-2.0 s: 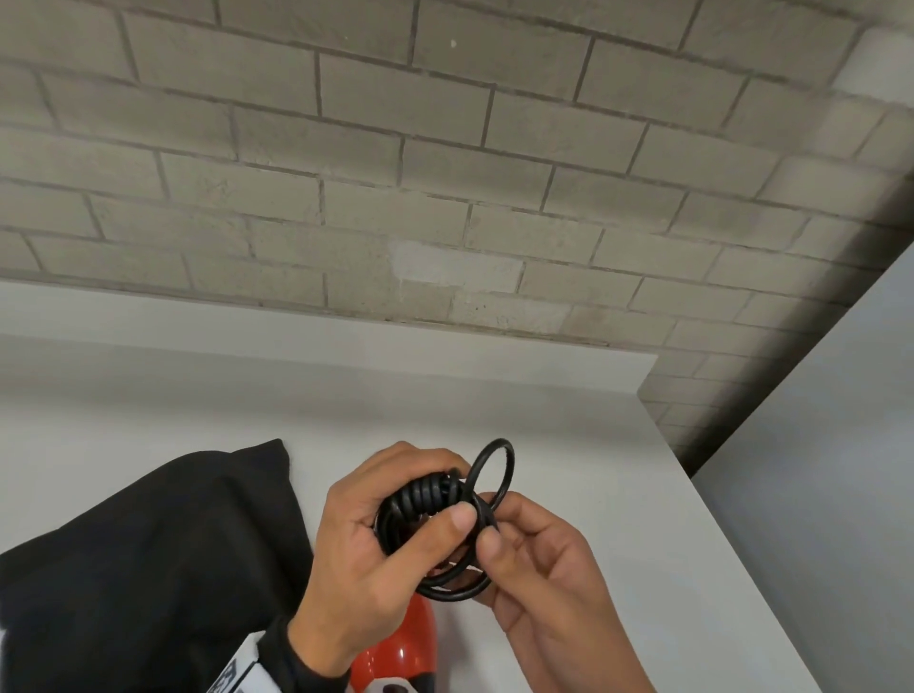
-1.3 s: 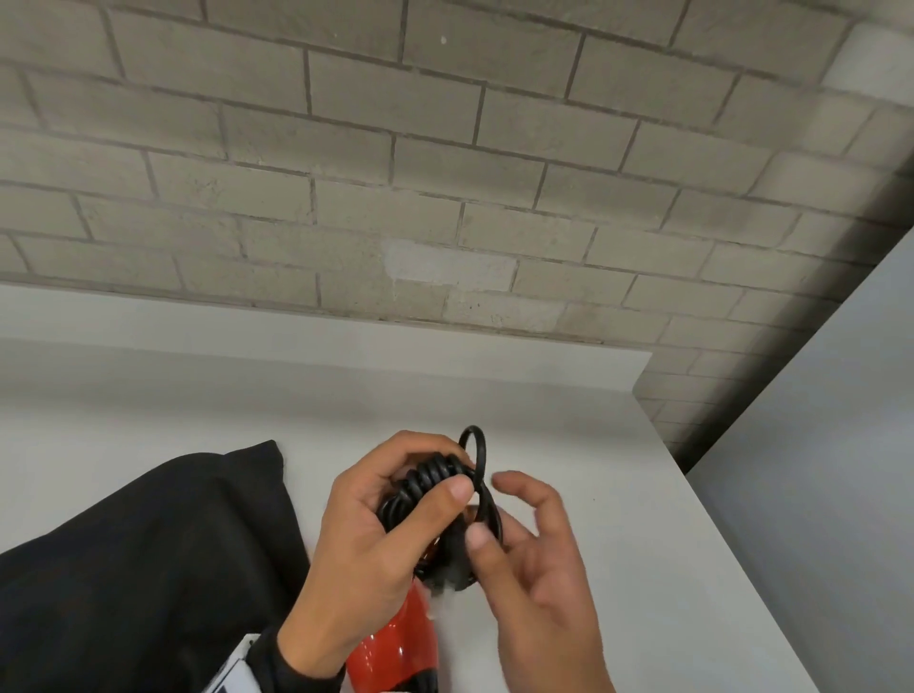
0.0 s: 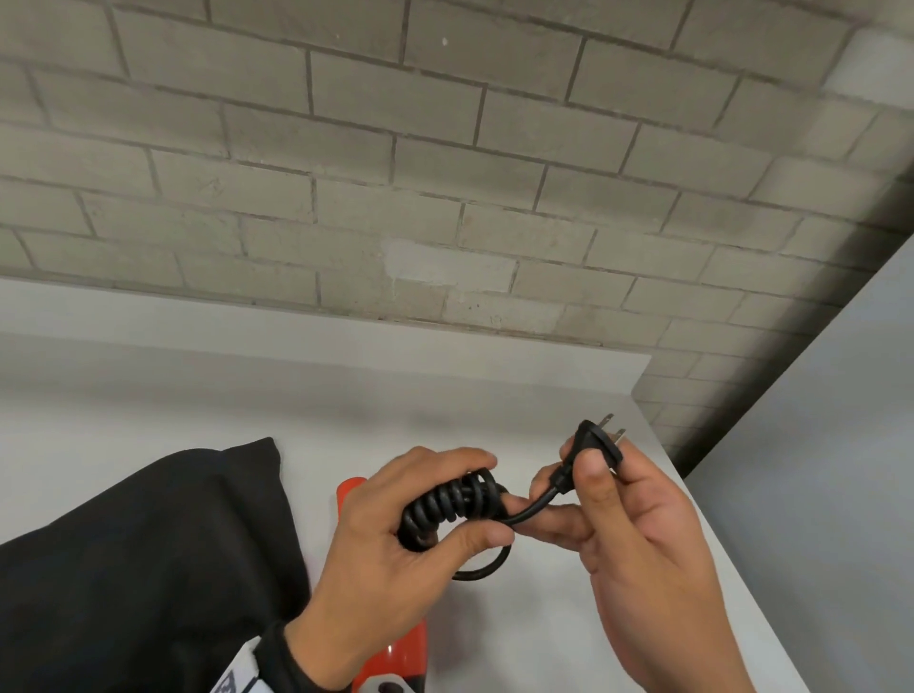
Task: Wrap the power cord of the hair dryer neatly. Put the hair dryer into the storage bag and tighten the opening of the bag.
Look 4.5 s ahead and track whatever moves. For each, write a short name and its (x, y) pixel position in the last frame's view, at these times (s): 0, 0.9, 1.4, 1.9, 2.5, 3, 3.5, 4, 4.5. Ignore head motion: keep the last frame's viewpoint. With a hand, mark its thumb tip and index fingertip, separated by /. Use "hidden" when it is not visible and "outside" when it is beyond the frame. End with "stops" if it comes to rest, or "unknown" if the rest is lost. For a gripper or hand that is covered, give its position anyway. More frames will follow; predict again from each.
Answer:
red hair dryer with black cord: (401, 646) (398, 654) (397, 647) (402, 636) (411, 629) (407, 609) (426, 576) (424, 524) (448, 546)
left hand: (519, 531)/(502, 462) (514, 535)/(487, 509) (458, 501)/(477, 468) (440, 485)/(476, 469) (426, 467)/(477, 467) (435, 485)/(459, 458) (474, 581)/(475, 525) (458, 609)/(507, 573) (454, 659)/(506, 648)
right hand: (599, 465)/(557, 463) (541, 475)/(492, 488) (501, 517)/(467, 486) (487, 532)/(440, 513) (482, 550)/(449, 518) (456, 571)/(487, 506) (527, 605)/(521, 525) (572, 613)/(517, 634) (459, 674)/(458, 662)

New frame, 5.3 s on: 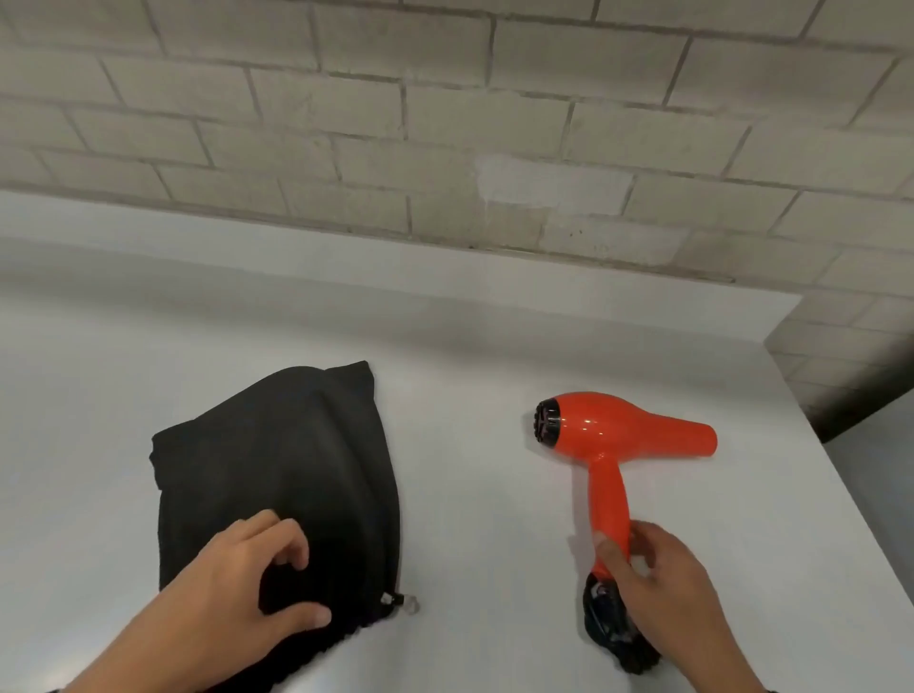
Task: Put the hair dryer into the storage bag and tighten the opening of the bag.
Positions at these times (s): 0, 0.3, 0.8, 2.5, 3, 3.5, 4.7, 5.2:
red hair dryer with black cord: (607, 454) (599, 458) (599, 458) (611, 465) (572, 519) (509, 608) (511, 550) hidden
black drawstring storage bag: (280, 500) (276, 508) (351, 484) (443, 455) (450, 439) (459, 437) (498, 455) (491, 446)
left hand: (330, 635)/(303, 588) (316, 674)/(316, 605) (371, 601)/(370, 575) (433, 534)/(441, 466) (460, 528)/(471, 445) (467, 541)/(493, 451) (478, 588)/(526, 528) (484, 640)/(548, 534)
right hand: (596, 538)/(611, 535) (436, 589)/(447, 559) (441, 540)/(430, 531) (612, 527)/(618, 529) unknown

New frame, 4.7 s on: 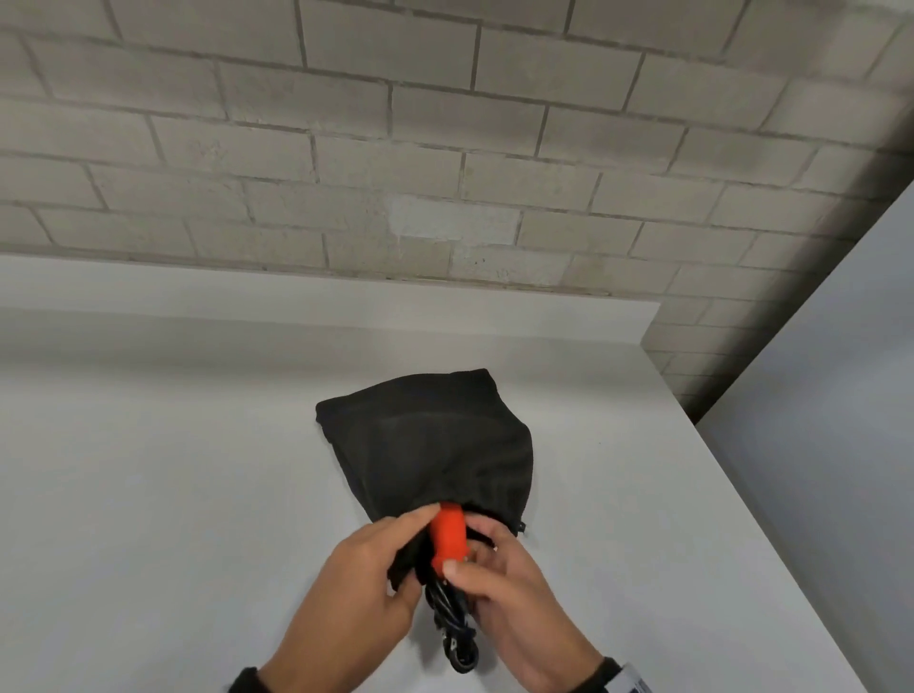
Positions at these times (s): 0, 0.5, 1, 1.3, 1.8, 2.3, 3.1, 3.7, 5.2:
black drawstring storage bag: (428, 450) (422, 444) (422, 461) (423, 478) (420, 487) (417, 488) (414, 477) (415, 474) (334, 371)
left hand: (422, 580)/(459, 512) (433, 629)/(479, 512) (402, 650)/(444, 552) (401, 613)/(377, 557) (350, 642)/(357, 621) (357, 622)/(367, 607) (309, 546)/(313, 539) (403, 507)/(344, 445) (320, 425)/(288, 385)
right hand: (437, 580)/(449, 522) (439, 529)/(453, 479) (420, 549)/(420, 571) (404, 588)/(418, 568) (501, 598)/(521, 578) (487, 621)/(511, 590) (559, 580)/(552, 571) (461, 504)/(500, 480) (323, 399)/(347, 381)

